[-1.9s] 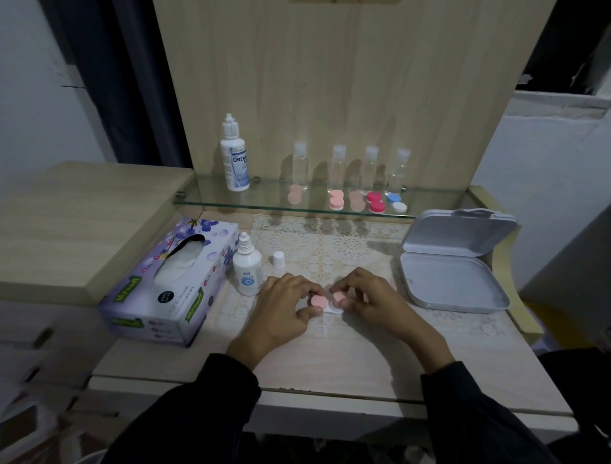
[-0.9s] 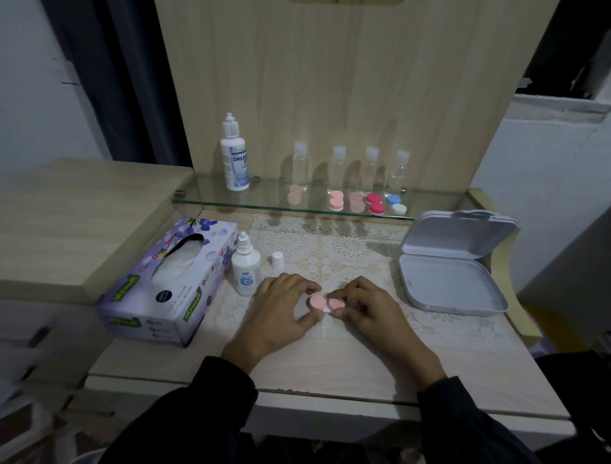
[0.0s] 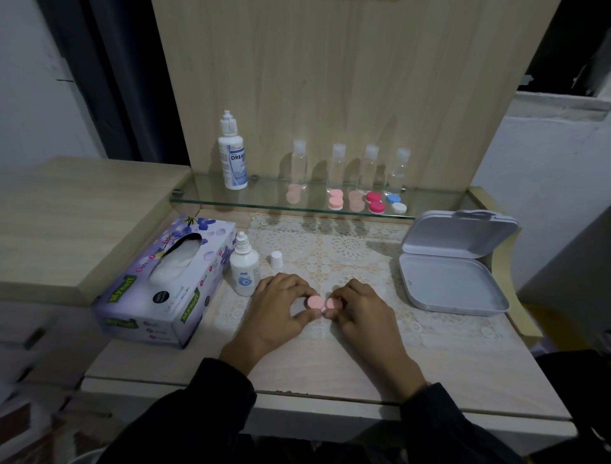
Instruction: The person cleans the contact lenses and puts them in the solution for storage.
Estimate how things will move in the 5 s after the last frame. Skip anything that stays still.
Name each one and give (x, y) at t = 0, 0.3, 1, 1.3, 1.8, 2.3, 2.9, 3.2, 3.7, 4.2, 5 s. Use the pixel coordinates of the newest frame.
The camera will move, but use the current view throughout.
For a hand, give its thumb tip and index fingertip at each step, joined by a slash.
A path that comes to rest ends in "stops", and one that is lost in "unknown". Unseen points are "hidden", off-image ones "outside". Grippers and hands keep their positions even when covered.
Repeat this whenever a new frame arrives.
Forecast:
pink and white lens case: (324, 304) (325, 301) (313, 195) stops
pink lens case cap: (333, 303) (334, 303) (313, 198) stops
white lens case base: (335, 201) (335, 201) (335, 199) (335, 199) (334, 198) (336, 219) (324, 308) stops
pink lens case cap: (335, 193) (335, 193) (335, 192) (334, 192) (334, 192) (331, 212) (316, 304) (316, 303) (317, 303) (314, 287) (312, 285)
pink lens case cap: (335, 201) (335, 201) hidden hidden hidden (339, 221) (333, 305) stops
left hand: (322, 308)/(319, 295) (321, 308)/(315, 280) (310, 309)/(300, 273) (312, 309)/(300, 273) (312, 309)/(300, 273) (312, 311)/(299, 274) (323, 307)/(321, 290) (324, 307)/(317, 295) (319, 310)/(322, 291) (314, 295)/(320, 276) (322, 308)/(321, 295)
right hand: (330, 311)/(329, 301) (329, 311)/(329, 300) (310, 198)/(324, 199) (314, 198)/(332, 188) (340, 205)/(341, 192) (334, 221)/(339, 209) (341, 314)/(324, 296) (341, 312)/(325, 292) (340, 314)/(326, 299) (337, 313)/(328, 303) (319, 314)/(333, 304)

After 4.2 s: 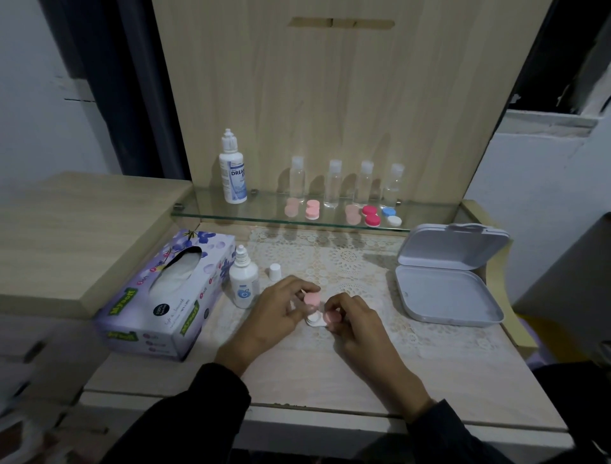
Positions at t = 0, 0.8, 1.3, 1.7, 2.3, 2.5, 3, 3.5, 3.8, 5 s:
white lens case base: (324, 320) (322, 318) (322, 319) (322, 319) (324, 315) (352, 298) (442, 284) (402, 275) (331, 313) (328, 318)
pink lens case cap: (332, 317) (331, 317) (331, 318) (338, 296) stops
left hand: (312, 307)/(318, 288) (319, 320)/(319, 307) (321, 321)/(319, 306) (322, 321)/(319, 308) (319, 319)/(304, 279) (320, 319)/(302, 280) (318, 319)/(302, 282) (317, 319)/(302, 282) (316, 318)/(301, 282) (169, 265)/(183, 275)
right hand: (335, 325)/(326, 315) (317, 326)/(331, 316) (321, 327)/(333, 308) (338, 299)/(337, 293) (325, 324)/(331, 310) (355, 308)/(359, 296) (437, 296)/(437, 280) (404, 282)/(412, 276) (334, 316)/(336, 307) (333, 327)/(336, 313)

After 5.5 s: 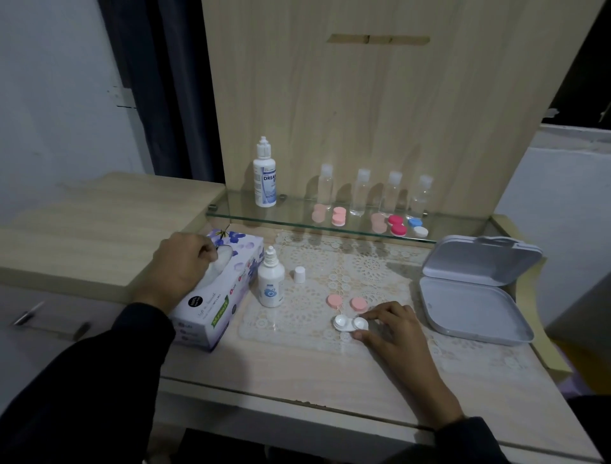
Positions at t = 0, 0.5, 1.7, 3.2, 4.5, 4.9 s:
white lens case base: (350, 323) (350, 324) (351, 325) (349, 324) (347, 313) (341, 310)
white tissue: (219, 261) (323, 266) (340, 307) (356, 325) (350, 306) (345, 302)
left hand: (204, 253)/(214, 257) (319, 283)/(325, 281) (344, 327)/(349, 317) (347, 325)/(346, 310) (347, 294)/(356, 312) (343, 294)/(351, 315)
right hand: (355, 332)/(359, 318) (355, 332)/(357, 318) (353, 328)/(358, 320) (365, 328)/(361, 327) (362, 314)/(355, 312) (352, 320)/(344, 319)

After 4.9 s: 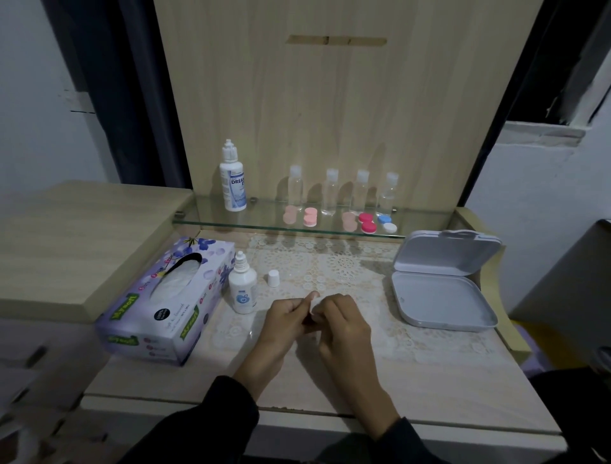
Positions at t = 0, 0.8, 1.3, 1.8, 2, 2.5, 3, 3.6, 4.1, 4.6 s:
white lens case base: (315, 311) (312, 324) (312, 324) (312, 324) (312, 324) (312, 324) (319, 319) stops
small white solution bottle: (243, 287) (243, 287) (243, 287) (243, 287) (243, 287) (243, 287) (243, 287) (243, 287) (274, 315) (277, 310)
white tissue: (317, 302) (327, 319) (79, 395) outside outside hidden hidden hidden hidden hidden
left hand: (316, 295)/(325, 315) (286, 330)/(291, 321) (22, 427)/(42, 415) outside outside (166, 372)/(174, 371) (320, 325)/(312, 306) (267, 292)/(231, 257) (280, 325)/(279, 290) (278, 320)/(280, 293)
right hand: (326, 320)/(318, 320) (325, 302)/(328, 298) (92, 370)/(99, 365) outside outside (189, 336)/(173, 335) (335, 327)/(325, 309) (327, 324)/(329, 315) stops

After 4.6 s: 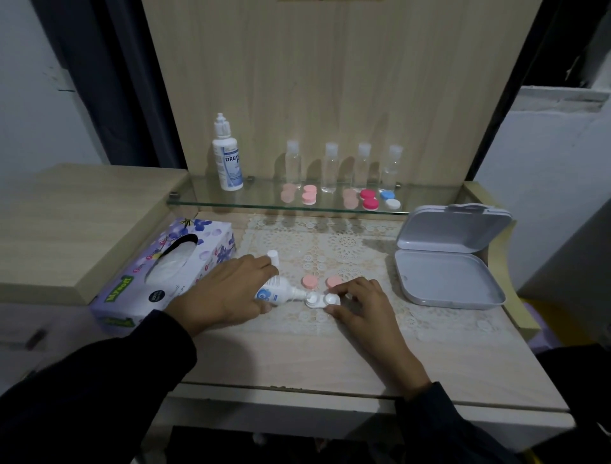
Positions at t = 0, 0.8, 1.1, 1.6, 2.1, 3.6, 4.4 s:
pink lens case cap: (309, 281) (309, 281) (309, 281) (309, 281) (309, 281) (312, 284) (312, 300)
small white solution bottle: (275, 291) (276, 290) (282, 285) (300, 287) (300, 287) (240, 266) (240, 266)
left hand: (276, 301)/(278, 273) (278, 299)/(279, 274) (285, 297)/(284, 271) (296, 294)/(300, 269) (294, 291)/(297, 271) (307, 286)/(320, 274) (315, 299)/(322, 286)

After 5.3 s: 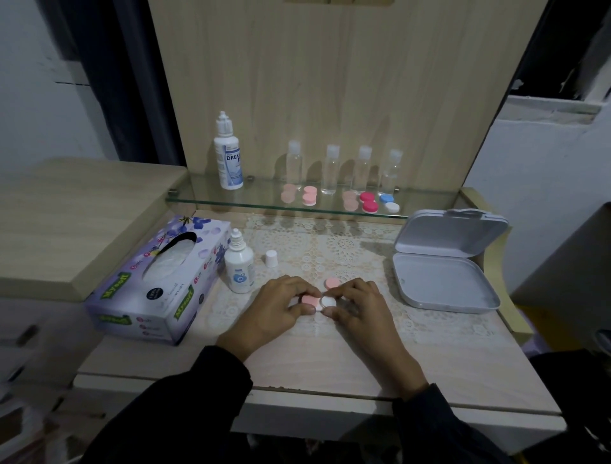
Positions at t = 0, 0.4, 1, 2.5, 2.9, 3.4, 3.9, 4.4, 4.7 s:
white lens case base: (320, 303) (318, 304) (317, 305) (330, 242) (330, 196) stops
pink lens case cap: (310, 300) (309, 301) (309, 301) (326, 234) (326, 191) (334, 192) stops
pink lens case cap: (332, 283) (332, 289) (326, 301) (332, 245) (333, 196) stops
translucent pale pink lens case: (350, 201) (350, 201) (350, 201) (350, 201) (351, 200) (351, 199) (336, 222) (316, 299) (318, 301)
left hand: (315, 308)/(319, 293) (315, 309)/(318, 290) (314, 310)/(316, 291) (304, 304)/(288, 269) (302, 304)/(287, 268) (301, 305)/(287, 268) (304, 303)/(287, 268) (314, 304)/(318, 282) (313, 304)/(314, 290)
right hand: (324, 306)/(323, 293) (340, 290)/(324, 284) (324, 304)/(326, 295) (329, 248)/(334, 247) (328, 200)/(339, 196) (345, 201)/(359, 193) (335, 221)/(340, 215) (330, 309)/(317, 295) (336, 308)/(317, 296)

